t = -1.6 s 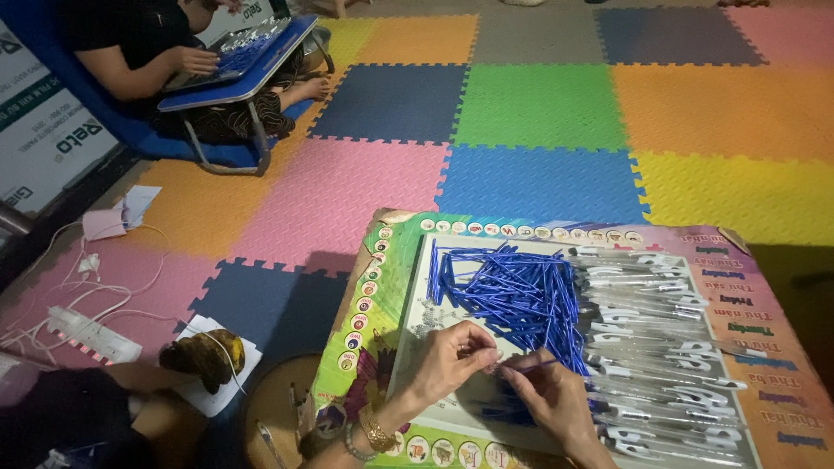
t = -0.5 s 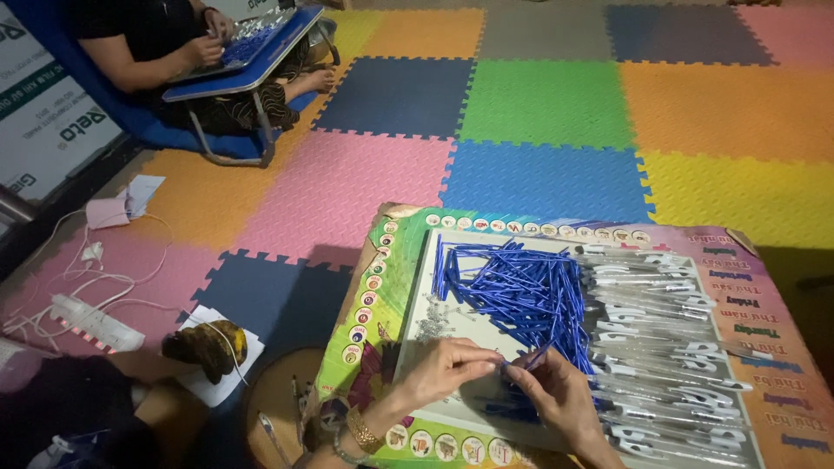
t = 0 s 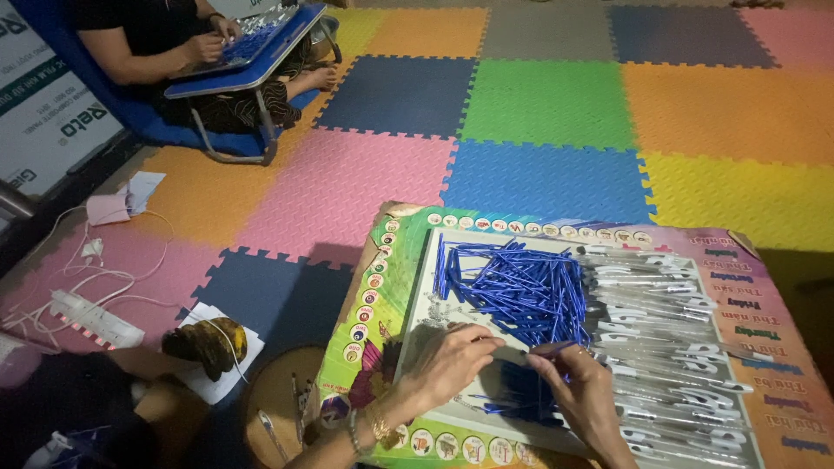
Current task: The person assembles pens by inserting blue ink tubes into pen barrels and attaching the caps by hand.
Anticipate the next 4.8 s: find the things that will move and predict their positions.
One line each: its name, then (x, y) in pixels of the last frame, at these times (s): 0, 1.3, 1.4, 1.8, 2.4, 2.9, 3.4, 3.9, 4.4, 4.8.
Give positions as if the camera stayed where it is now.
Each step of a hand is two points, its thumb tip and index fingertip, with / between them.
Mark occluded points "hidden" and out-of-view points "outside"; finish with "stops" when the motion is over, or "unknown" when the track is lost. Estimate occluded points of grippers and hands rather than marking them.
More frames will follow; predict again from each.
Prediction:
blue ink tube: (553, 349) (574, 364) (571, 362) (546, 370) (509, 345) (515, 340) (515, 340) (510, 323) (513, 326) hidden
clear pen barrel with white clip: hidden hidden hidden hidden hidden hidden (644, 374) (532, 362) (521, 358) (510, 343)
left hand: (489, 365)/(503, 346) (505, 373)/(514, 363) (511, 380)/(518, 367) (521, 390)/(520, 379) (511, 374)/(512, 364) (518, 370)/(520, 361) (522, 365)/(522, 356) (521, 342)/(519, 336) (520, 341)/(521, 334) (523, 352)/(525, 321)
right hand: (533, 363)/(533, 355) (543, 373)/(538, 365) (540, 376)/(535, 369) (521, 388)/(517, 376) (636, 374)/(634, 355) (635, 377)/(634, 371) (625, 378)/(625, 365) (547, 383)/(544, 369) (525, 375)/(524, 362) (512, 363)/(510, 349)

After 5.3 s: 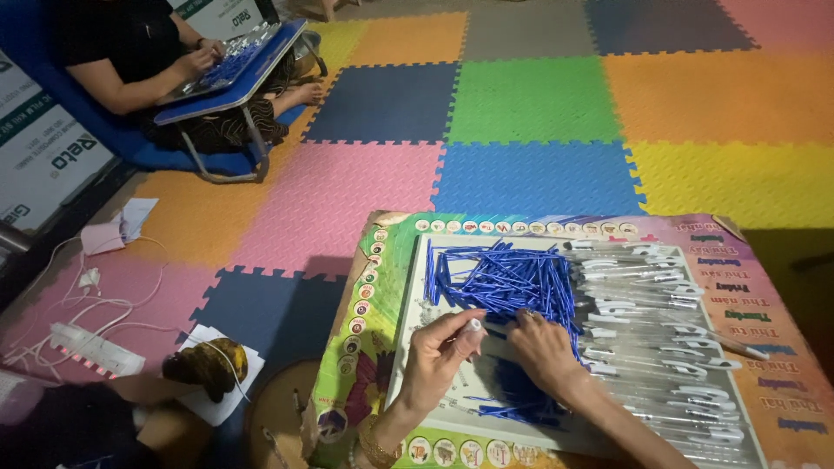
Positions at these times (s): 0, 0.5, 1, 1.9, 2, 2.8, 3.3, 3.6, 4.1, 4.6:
clear pen barrel with white clip: (473, 334) (472, 337) (479, 344) (497, 370) (496, 372) (488, 367) (492, 370) (494, 371) (489, 367) (442, 361)
blue pen cap: hidden (502, 354) (518, 351) (532, 367) (531, 368) (520, 360) (513, 360) (513, 361) (503, 360) (456, 345)
left hand: (478, 336)/(483, 312) (498, 349)/(498, 330) (499, 357)/(507, 330) (509, 382)/(518, 358) (508, 383)/(516, 358) (504, 382)/(508, 355) (494, 381)/(499, 396) (488, 383)/(502, 387) (480, 375)/(489, 379) (438, 374)/(443, 372)
right hand: (524, 342)/(510, 328) (516, 368)/(516, 363) (550, 359)/(535, 352) (545, 374)/(536, 362) (543, 372)/(536, 362) (516, 376)/(530, 351) (519, 363)/(510, 360) (519, 359)/(516, 364) (510, 373)/(505, 352) (505, 366)/(499, 331)

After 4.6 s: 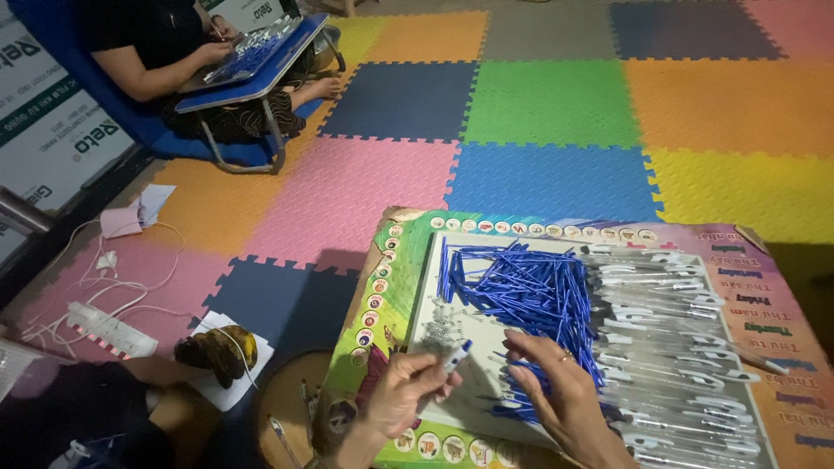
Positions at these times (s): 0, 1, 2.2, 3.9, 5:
blue ink tube: hidden hidden (580, 360) (487, 333) hidden
left hand: (446, 375)/(451, 374) (311, 317)/(312, 303) (514, 374)/(522, 361) (498, 363)/(495, 360) (538, 412)/(538, 357)
right hand: (514, 371)/(510, 335) (527, 340)/(521, 320) (540, 375)/(537, 363) unknown

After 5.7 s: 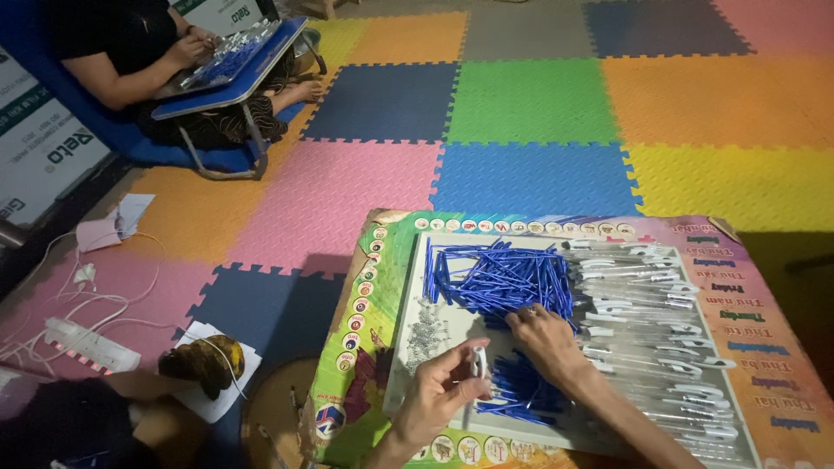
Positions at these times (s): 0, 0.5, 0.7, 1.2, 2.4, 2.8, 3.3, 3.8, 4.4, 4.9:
clear pen barrel with white clip: (480, 366) (468, 339) (468, 337) (494, 351) (495, 371) (495, 370) (492, 373) (484, 371) stops
blue pen cap: hidden (493, 341) (498, 346) (553, 316) (531, 352) stops
left hand: (485, 379)/(490, 343) (495, 352)/(493, 338) (498, 351)/(488, 333) (498, 366)/(507, 332) (500, 382)/(515, 350) (499, 380)/(514, 351) (497, 382)/(513, 351) (485, 387)/(495, 362) (485, 386)/(494, 355) (485, 386)/(495, 355)
right hand: (539, 328)/(513, 317) (498, 361)/(507, 352) (500, 366)/(497, 337) (562, 313)/(548, 318) (533, 362)/(526, 349) (535, 358)/(523, 345) (527, 361)/(523, 349) (535, 352)/(534, 345) (537, 353)/(536, 344) (529, 358)/(529, 347)

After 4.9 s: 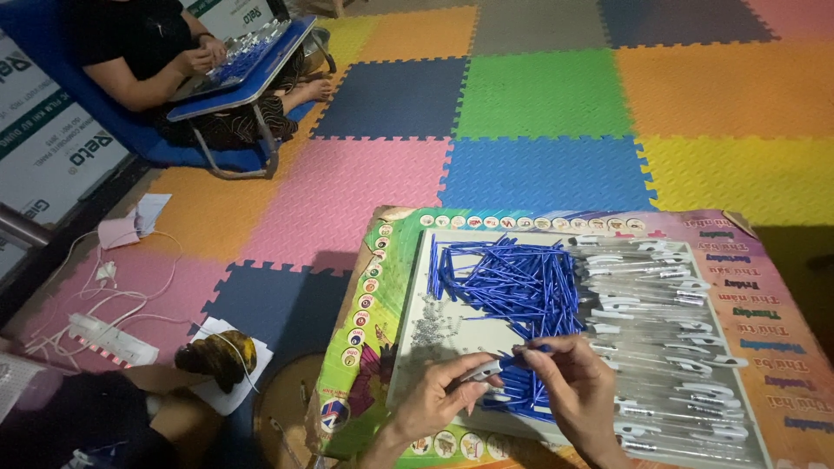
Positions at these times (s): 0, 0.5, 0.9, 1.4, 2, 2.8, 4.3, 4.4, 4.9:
clear pen barrel with white clip: (483, 373) (491, 373) (494, 372) (497, 371) (501, 375) (454, 366) hidden hidden hidden
blue pen cap: (534, 349) (534, 355) (537, 352) (529, 355) (526, 365) hidden hidden hidden hidden
blue ink tube: hidden hidden hidden hidden hidden hidden (572, 350) (579, 355) (517, 363)
left hand: (485, 386)/(496, 354) (492, 388)/(501, 357) (494, 386)/(504, 361) (499, 387)/(509, 360) (506, 390)/(516, 366) (442, 370)/(461, 355) (468, 318)/(478, 318) (456, 316)/(478, 313) (487, 335)/(495, 330)
right hand: (530, 358)/(531, 347) (531, 365)/(529, 354) (534, 362)/(536, 359) (526, 370)/(530, 352) (531, 374)/(522, 368) (575, 367)/(563, 338) (570, 360)/(566, 345) (579, 354)/(576, 344) (553, 378)/(545, 357)

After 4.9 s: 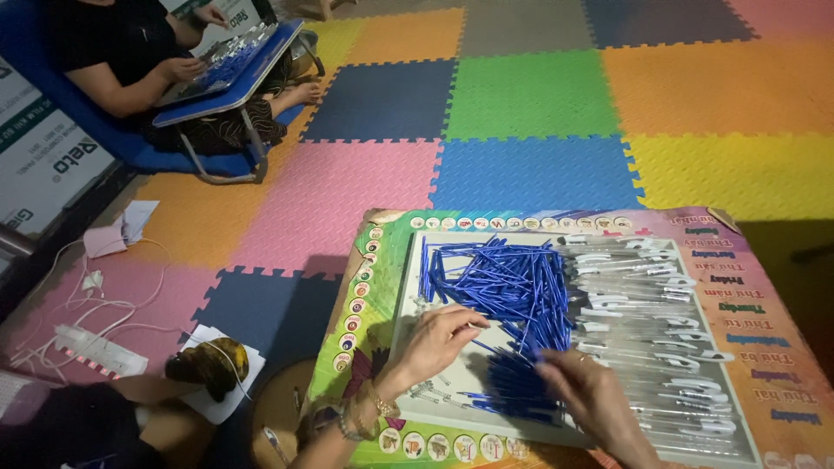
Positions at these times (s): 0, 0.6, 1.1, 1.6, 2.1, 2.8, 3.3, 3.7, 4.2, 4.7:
blue ink tube: (508, 357) (515, 356) (510, 371) (483, 332) (466, 312) (461, 292) (479, 304) hidden hidden hidden
clear pen barrel with white clip: hidden hidden hidden hidden (624, 318) (506, 351) (499, 350) (460, 342) (424, 326) (451, 334)
blue pen cap: hidden hidden hidden hidden hidden hidden hidden hidden (443, 269) (484, 315)
left hand: (478, 330)/(486, 325) (487, 344)/(497, 337) (486, 368)/(504, 371) (488, 361)/(489, 352) (485, 335)/(484, 329) (489, 337)/(491, 325) (490, 344)/(493, 318) (455, 338)/(461, 324) (423, 331)/(434, 304) (467, 348)/(467, 332)
right hand: (543, 371)/(536, 351) (537, 381)/(532, 365) (525, 383)/(521, 369) (621, 315)/(614, 296) (610, 324)/(616, 315) (506, 373)/(512, 360) (500, 373)/(506, 358) (475, 351)/(474, 335) (447, 294)/(450, 289) (475, 331)/(471, 336)

